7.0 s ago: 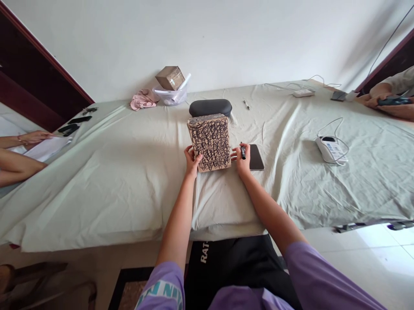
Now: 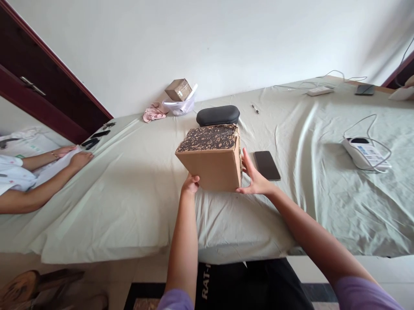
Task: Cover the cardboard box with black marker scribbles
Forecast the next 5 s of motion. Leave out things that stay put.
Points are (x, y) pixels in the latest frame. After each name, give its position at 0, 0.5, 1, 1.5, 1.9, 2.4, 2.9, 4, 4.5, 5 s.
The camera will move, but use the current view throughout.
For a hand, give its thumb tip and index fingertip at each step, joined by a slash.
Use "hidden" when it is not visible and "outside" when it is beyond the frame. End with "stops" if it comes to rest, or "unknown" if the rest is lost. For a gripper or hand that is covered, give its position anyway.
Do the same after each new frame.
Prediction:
cardboard box with black scribbles: (212, 158) (218, 166) (237, 156) (232, 155) (231, 155) (229, 155) (217, 151) (198, 147) (204, 151) (205, 149)
black marker pen: hidden hidden hidden hidden hidden hidden hidden (240, 159) (237, 153) (238, 134)
right hand: (235, 194)/(244, 148) (239, 183)/(223, 168) (251, 174)/(251, 143) (242, 184)/(241, 147) (243, 181)/(242, 147) (244, 179)/(247, 143) (240, 175)/(254, 141) (243, 168)/(242, 161) (241, 157)/(241, 157) (236, 137)/(236, 130)

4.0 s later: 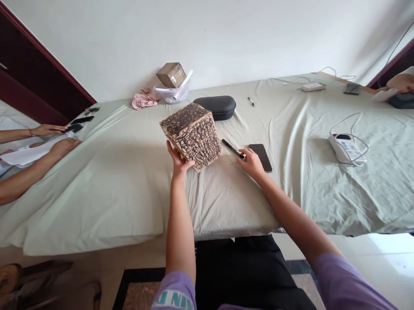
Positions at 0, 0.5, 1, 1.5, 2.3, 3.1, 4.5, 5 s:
cardboard box with black scribbles: (193, 137) (199, 142) (200, 140) (199, 137) (201, 138) stops
black marker pen: (234, 151) (232, 144) (233, 124) (223, 157) (220, 157) (240, 143) (231, 147) (230, 145)
left hand: (194, 161)/(165, 140) (190, 159)/(175, 139) (189, 150)/(179, 140) (188, 147)/(182, 141) (189, 147)/(186, 141) (186, 151)/(181, 139) stops
right hand: (237, 159)/(236, 152) (236, 149)/(235, 149) (233, 127)/(232, 120) (205, 151)/(206, 155) (206, 157)/(209, 163) (239, 143)/(239, 136) (233, 152)/(236, 145) (233, 150)/(235, 148)

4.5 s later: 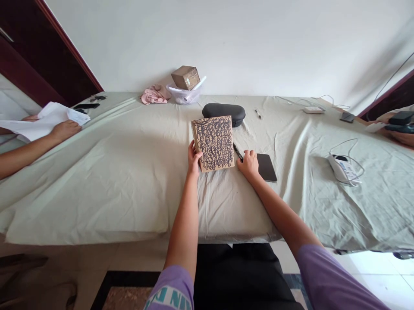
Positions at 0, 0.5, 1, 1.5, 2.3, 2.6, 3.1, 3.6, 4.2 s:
cardboard box with black scribbles: (213, 143) (213, 144) (212, 144) (214, 144) (226, 135) (240, 107) (262, 117) (251, 132) (258, 121)
black marker pen: (239, 154) (238, 152) (236, 151) (235, 151) (241, 148) (244, 147) stops
left hand: (201, 152)/(195, 140) (201, 152)/(195, 141) (201, 152)/(196, 141) (201, 153)/(196, 142) (205, 160)/(187, 122) (215, 139)/(185, 88) (219, 147)/(205, 102) (224, 143)/(229, 97) (231, 118)/(213, 98)
right hand: (240, 159)/(244, 153) (240, 157)/(242, 155) (241, 157)/(241, 157) (241, 155)/(239, 154) (252, 157)/(251, 116) (267, 130)/(285, 93) (270, 142)/(302, 87) (306, 104)/(266, 104) (289, 136)/(283, 94)

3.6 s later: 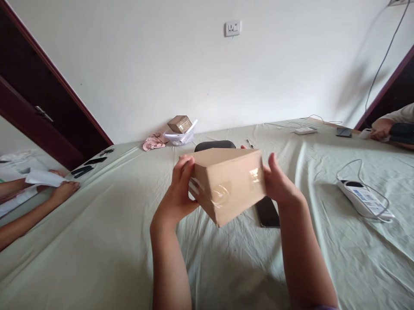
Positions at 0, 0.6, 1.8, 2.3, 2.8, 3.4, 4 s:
cardboard box with black scribbles: (226, 183) (229, 174) (204, 202) (228, 164) (218, 170) (189, 168) (167, 162)
black marker pen: (231, 192) (231, 192) (231, 192) (231, 192) (231, 192) (231, 192) (228, 181)
left hand: (204, 195)/(193, 157) (197, 179)/(185, 154) unknown
right hand: (272, 152)/(239, 150) (261, 191)/(249, 143) (236, 184)/(214, 165) (238, 192)/(234, 148) unknown

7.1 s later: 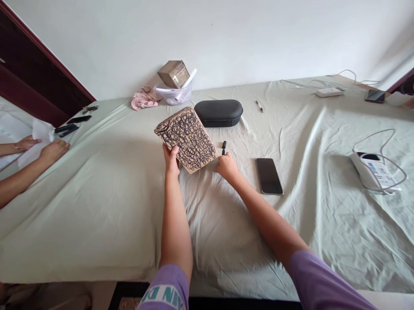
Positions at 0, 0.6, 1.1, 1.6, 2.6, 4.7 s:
black smartphone: (269, 176) (269, 176) (269, 176) (269, 176) (257, 171) (208, 150)
right hand: (221, 166)/(218, 165) (221, 165)/(219, 163) (222, 162)/(220, 160) (223, 166)/(218, 159) (248, 163)/(257, 149) (218, 135)/(192, 137)

